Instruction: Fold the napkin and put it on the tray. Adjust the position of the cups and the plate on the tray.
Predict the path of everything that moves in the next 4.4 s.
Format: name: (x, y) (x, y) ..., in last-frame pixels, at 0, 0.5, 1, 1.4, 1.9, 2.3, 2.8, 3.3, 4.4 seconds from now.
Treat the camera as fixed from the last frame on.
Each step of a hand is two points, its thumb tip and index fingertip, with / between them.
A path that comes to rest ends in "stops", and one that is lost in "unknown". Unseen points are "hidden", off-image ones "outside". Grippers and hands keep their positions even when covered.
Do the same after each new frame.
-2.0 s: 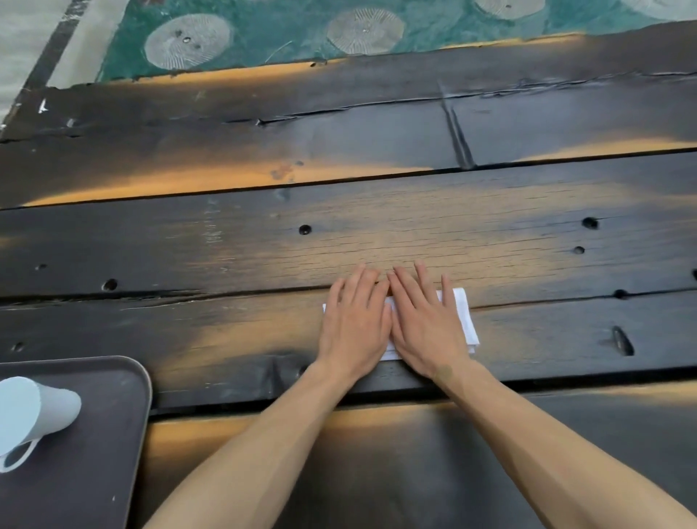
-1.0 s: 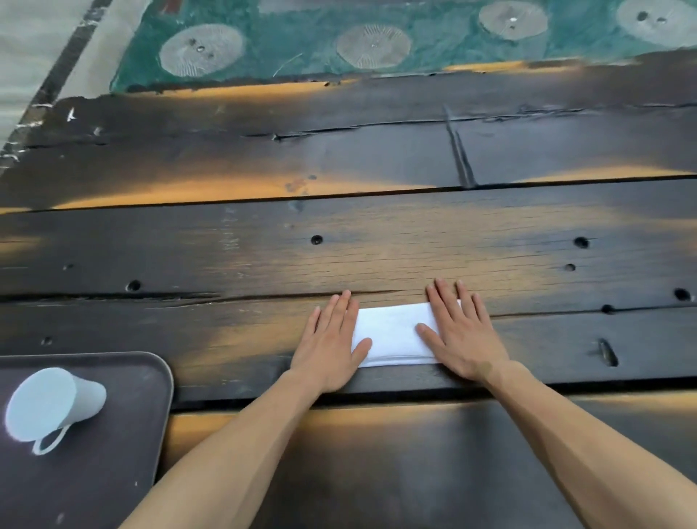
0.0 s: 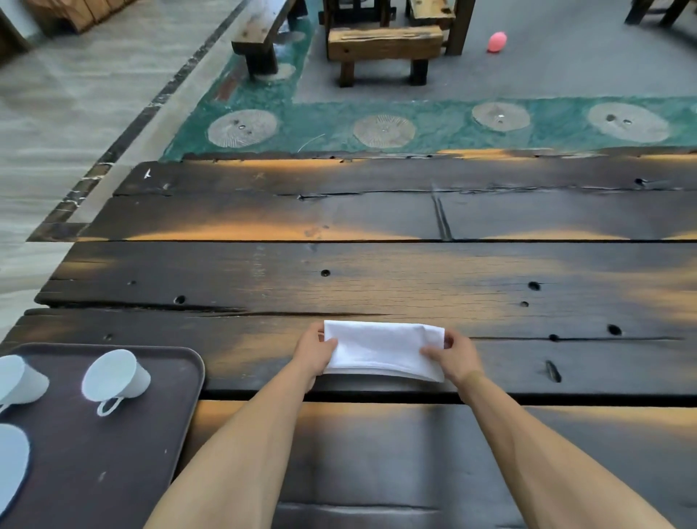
white folded napkin: (384, 350) (333, 363) (195, 425) (87, 475) (75, 495) (85, 497) (79, 499) (85, 495) (85, 495)
left hand: (330, 339)/(330, 330) (260, 358)/(265, 349) (99, 427)/(114, 408) outside/(14, 450) outside/(14, 465) (11, 487)/(25, 478) (3, 492)/(9, 482) outside outside
right hand: (423, 348)/(430, 341) (384, 345)/(388, 339) (253, 405)/(259, 394) (151, 464)/(155, 456) (130, 502)/(139, 480) (135, 498)/(152, 473) (133, 503)/(144, 486) outside/(92, 518) outside

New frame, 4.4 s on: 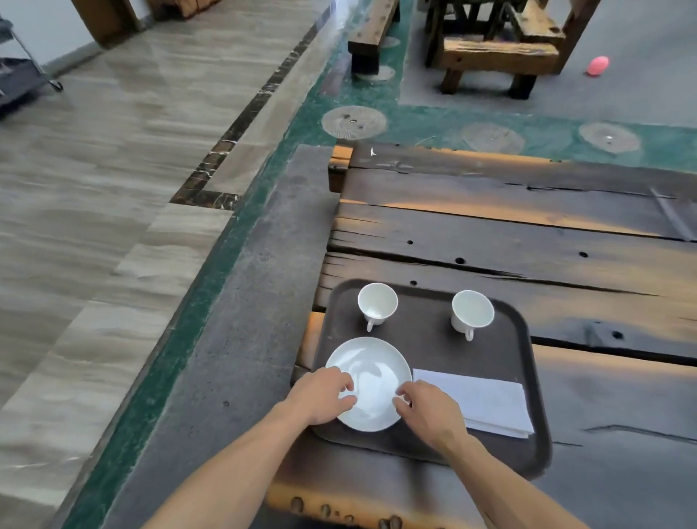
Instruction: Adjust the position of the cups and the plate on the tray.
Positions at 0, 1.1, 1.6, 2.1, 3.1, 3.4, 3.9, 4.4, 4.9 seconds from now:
left hand: (353, 392)/(350, 382) (365, 314)/(369, 284) (373, 317)/(375, 284) (374, 316)/(373, 284) (374, 317)/(373, 285) (374, 316)/(373, 285) (377, 318)/(373, 287) (368, 317)/(366, 295) (358, 340)/(355, 329)
right hand: (397, 392)/(397, 387) (378, 323)/(390, 294) (371, 317)/(389, 290) (374, 316)/(387, 287) (371, 315)/(387, 287) (371, 313)/(386, 287) (371, 314)/(387, 287) (380, 321)/(389, 312) (395, 345)/(401, 338)

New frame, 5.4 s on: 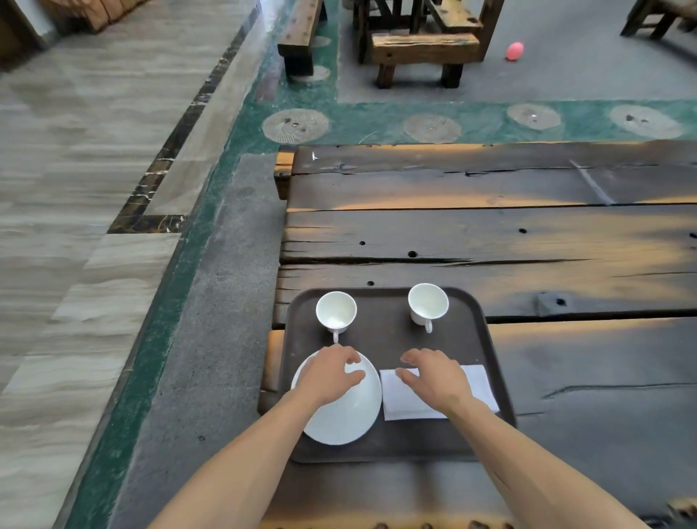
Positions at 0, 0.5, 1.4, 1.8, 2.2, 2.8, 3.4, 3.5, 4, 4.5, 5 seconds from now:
left hand: (366, 369)/(362, 357) (419, 358)/(412, 348) (416, 328)/(405, 305) (424, 321)/(413, 292) (429, 319)/(417, 288) (429, 325)/(415, 294) (425, 327)/(413, 293) stops
right hand: (402, 365)/(405, 355) (465, 353)/(464, 346) (443, 328)/(443, 296) (429, 321)/(429, 289) (433, 323)/(433, 286) (431, 332)/(432, 293) stops

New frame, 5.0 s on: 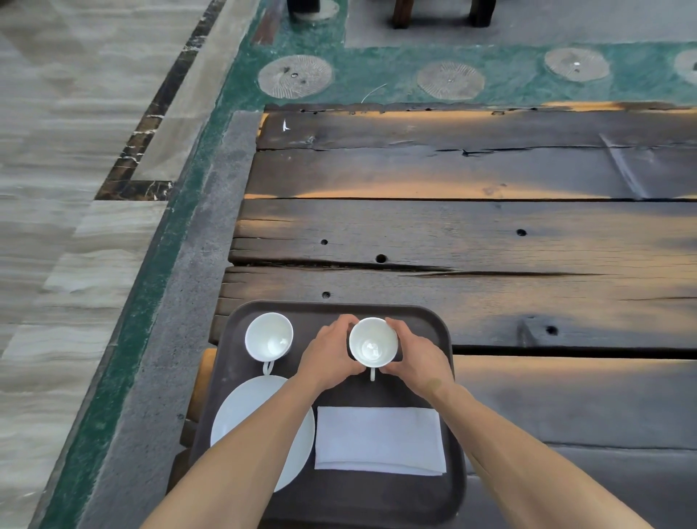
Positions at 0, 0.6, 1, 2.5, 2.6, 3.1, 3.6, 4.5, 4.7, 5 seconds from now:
left hand: (367, 368)/(360, 327) (360, 372)/(346, 322) (340, 407)/(330, 380) (215, 469)/(226, 396) (216, 470)/(226, 396) (214, 466)/(226, 389) (213, 467)/(225, 388) (211, 457)/(223, 396) (208, 444)/(220, 409) (226, 446)/(235, 418)
right hand: (381, 366)/(388, 319) (382, 374)/(395, 329) (381, 405)/(389, 392) (294, 478)/(309, 405) (292, 478)/(310, 403) (285, 478)/(311, 401) (285, 477)/(311, 399) (289, 475)/(310, 414) (295, 467)/(306, 439) (294, 456)/(305, 443)

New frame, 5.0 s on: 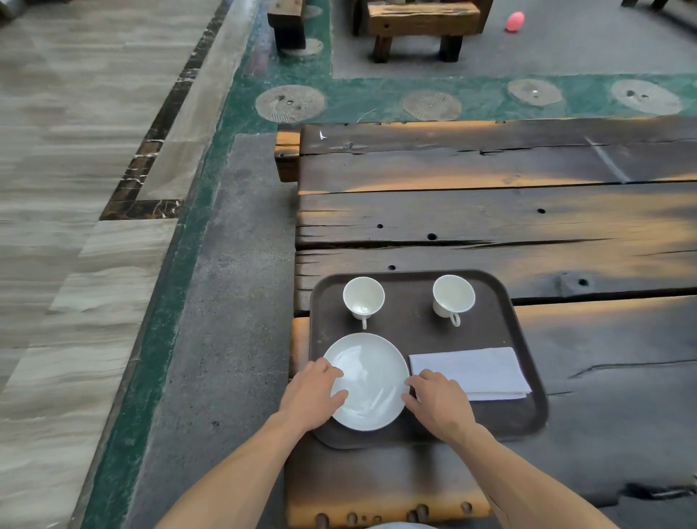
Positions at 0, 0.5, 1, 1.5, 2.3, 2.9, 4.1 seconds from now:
left hand: (347, 386)/(344, 367) (415, 387)/(406, 373) (453, 380)/(441, 364) (427, 370)/(421, 347) (410, 351)/(415, 352) (413, 347)/(419, 349) (414, 347)/(415, 344)
right hand: (408, 388)/(409, 382) (465, 379)/(461, 371) (520, 369)/(509, 357) (509, 355)/(499, 335) (523, 345)/(512, 345) (527, 342)/(514, 345) (518, 346)/(503, 339)

